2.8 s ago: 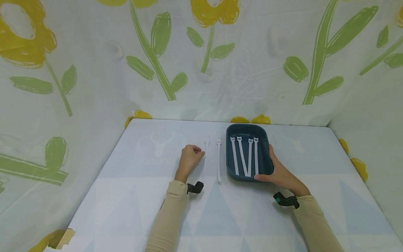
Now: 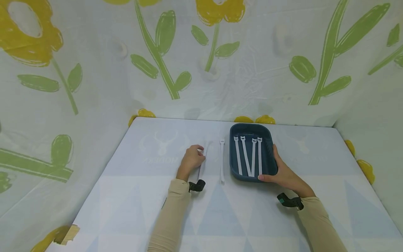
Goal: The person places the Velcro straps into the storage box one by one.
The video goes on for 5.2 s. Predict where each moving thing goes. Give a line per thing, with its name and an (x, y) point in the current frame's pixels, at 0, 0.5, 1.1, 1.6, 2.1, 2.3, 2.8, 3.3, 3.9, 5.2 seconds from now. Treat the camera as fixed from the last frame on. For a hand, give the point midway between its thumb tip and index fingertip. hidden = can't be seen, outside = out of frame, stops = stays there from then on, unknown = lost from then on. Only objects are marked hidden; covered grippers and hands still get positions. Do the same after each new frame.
white Velcro strap: (203, 160) (204, 160) (207, 158) (210, 153) (213, 149) (215, 147) (221, 145) (227, 144) (235, 142) (248, 146)
left hand: (202, 154) (203, 151) (205, 149) (207, 147) (212, 143) (214, 141) (219, 138) (225, 136) (233, 136) (247, 141)

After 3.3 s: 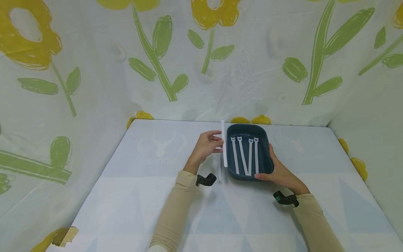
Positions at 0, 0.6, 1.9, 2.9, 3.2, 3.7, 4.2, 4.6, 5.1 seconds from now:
white Velcro strap: (224, 143) (231, 142) (244, 146) (248, 149) (248, 149) (248, 149) (244, 155) stops
left hand: (222, 137) (230, 136) (243, 141) (246, 145) (246, 145) (246, 145) (246, 145) (244, 143) (235, 135)

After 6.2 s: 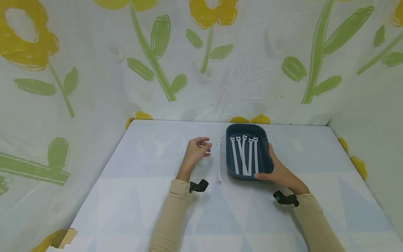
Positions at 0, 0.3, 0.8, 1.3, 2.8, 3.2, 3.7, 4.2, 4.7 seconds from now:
white Velcro strap: (219, 162) (219, 162) (219, 162) (219, 162) (220, 161) (219, 163) (218, 162) (215, 160) (213, 156)
left hand: (210, 142) (210, 146) (214, 154) (217, 157) (216, 162) (215, 162) (215, 161) (213, 157) (211, 154)

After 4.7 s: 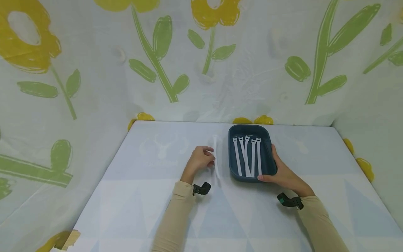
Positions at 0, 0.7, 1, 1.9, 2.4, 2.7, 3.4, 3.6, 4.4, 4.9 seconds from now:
white Velcro strap: (215, 157) (216, 151) (219, 148) (230, 144) (236, 142) (239, 142) (246, 144) (246, 145) (250, 148) (251, 149)
left hand: (213, 155) (214, 149) (217, 147) (228, 142) (233, 141) (237, 140) (244, 142) (245, 142) (248, 146) (249, 147)

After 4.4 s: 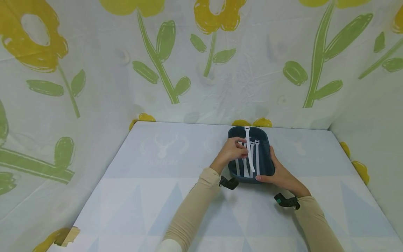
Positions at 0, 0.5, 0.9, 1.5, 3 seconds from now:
white Velcro strap: (249, 149) (249, 150) (250, 151) (251, 152) (255, 158)

